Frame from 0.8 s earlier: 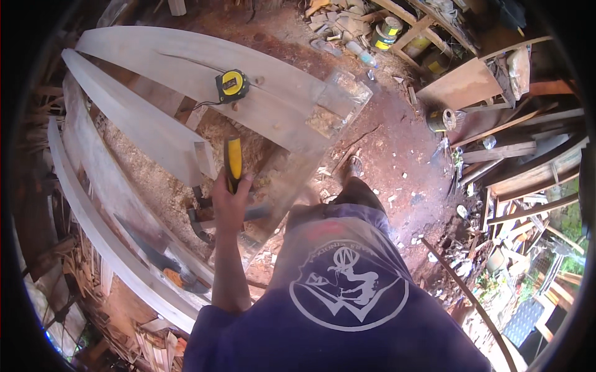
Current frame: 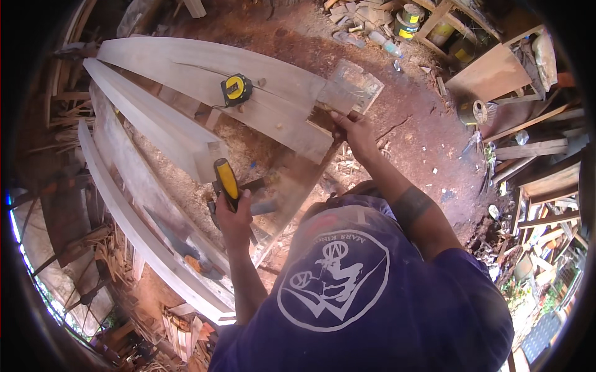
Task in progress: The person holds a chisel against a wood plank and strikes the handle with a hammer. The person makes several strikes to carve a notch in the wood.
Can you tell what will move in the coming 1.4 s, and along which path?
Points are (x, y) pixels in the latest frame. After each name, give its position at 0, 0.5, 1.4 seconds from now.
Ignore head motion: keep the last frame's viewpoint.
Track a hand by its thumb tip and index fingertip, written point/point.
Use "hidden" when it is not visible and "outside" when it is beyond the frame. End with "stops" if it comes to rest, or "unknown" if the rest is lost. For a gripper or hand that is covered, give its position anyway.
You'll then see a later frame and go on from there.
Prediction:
chisel with yellow and black handle: (226, 183) (232, 156) (235, 156)
left hand: (246, 190)/(241, 191) (250, 167)/(246, 167) (251, 168)/(243, 167)
right hand: (335, 112)/(333, 119) (331, 117)/(337, 130) (418, 210)/(419, 207)

